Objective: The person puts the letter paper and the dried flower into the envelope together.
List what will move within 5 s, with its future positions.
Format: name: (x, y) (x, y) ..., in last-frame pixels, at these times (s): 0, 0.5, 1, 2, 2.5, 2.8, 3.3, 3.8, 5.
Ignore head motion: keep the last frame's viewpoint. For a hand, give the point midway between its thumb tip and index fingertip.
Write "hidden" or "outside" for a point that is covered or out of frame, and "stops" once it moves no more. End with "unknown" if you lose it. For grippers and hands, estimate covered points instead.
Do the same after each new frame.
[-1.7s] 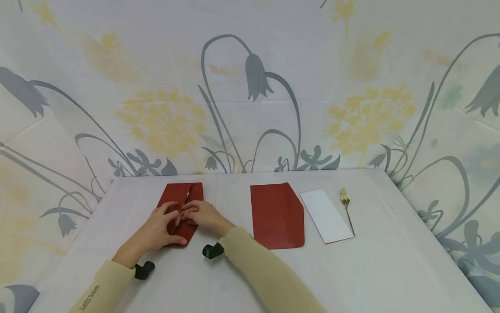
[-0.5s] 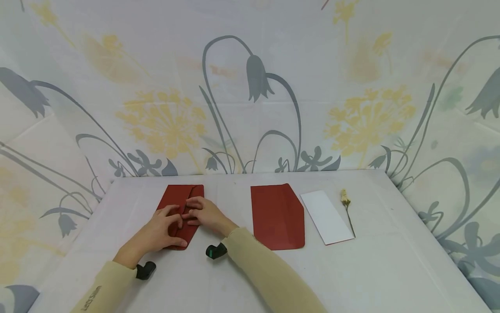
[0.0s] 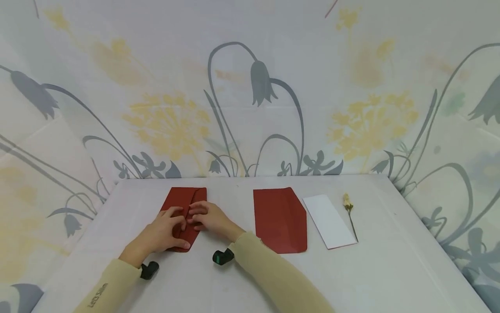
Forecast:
right hand: (194, 211) (199, 211) (211, 207) (256, 200) (287, 199) (300, 204) (307, 216) (303, 231) (300, 240)

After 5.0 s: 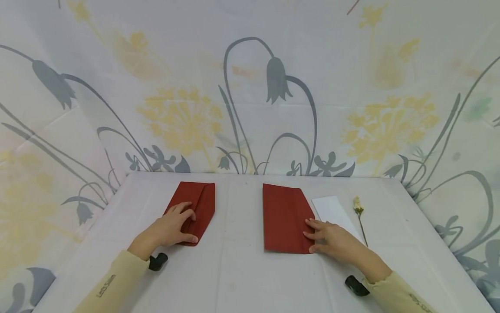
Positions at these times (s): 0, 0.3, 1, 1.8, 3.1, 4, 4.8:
left hand: (199, 230) (204, 223) (247, 221) (286, 220) (290, 236) stops

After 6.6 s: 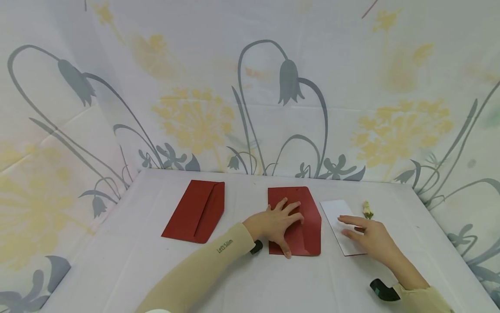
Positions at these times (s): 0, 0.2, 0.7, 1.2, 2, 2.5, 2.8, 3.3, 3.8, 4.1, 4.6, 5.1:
white folded letter paper: (345, 227) (345, 227) (345, 227) (346, 226) (346, 226) (349, 226) (352, 226) (354, 226) (355, 231) (355, 231) (356, 222) (347, 213)
right hand: (340, 224) (352, 222) (351, 227) (350, 226) (352, 226) (355, 224) (359, 220) (364, 219) (365, 222) (366, 222) (370, 216) (364, 211)

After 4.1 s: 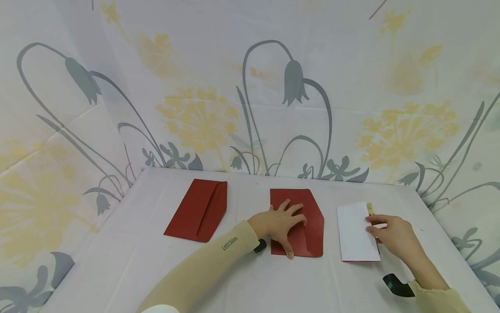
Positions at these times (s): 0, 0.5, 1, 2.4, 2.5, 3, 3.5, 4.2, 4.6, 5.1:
white folded letter paper: (359, 232) (360, 223) (351, 215) (322, 223) (321, 223) (318, 226) (316, 225) (313, 224) stops
right hand: (369, 224) (374, 218) (367, 213) (336, 221) (335, 221) (330, 223) (327, 223) (322, 221) (320, 221) (316, 219)

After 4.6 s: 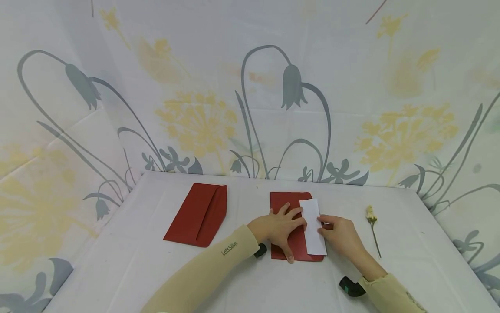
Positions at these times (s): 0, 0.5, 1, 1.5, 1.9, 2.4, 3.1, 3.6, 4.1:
right hand: (320, 224) (316, 223) (315, 222) (314, 222) (312, 221) (312, 221) (309, 223) stops

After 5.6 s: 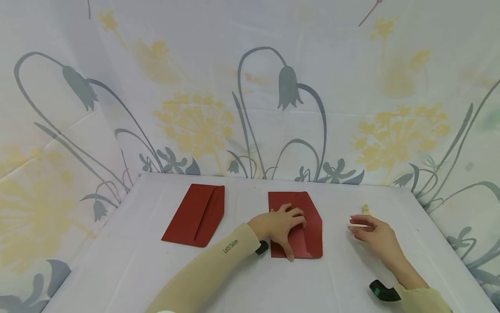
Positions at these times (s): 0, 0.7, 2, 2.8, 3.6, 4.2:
dried yellow flower: (366, 211) (366, 211) (358, 226) (362, 223) (337, 223) (314, 219)
right hand: (351, 221) (375, 226) (367, 229) (369, 226) (339, 223) (317, 220)

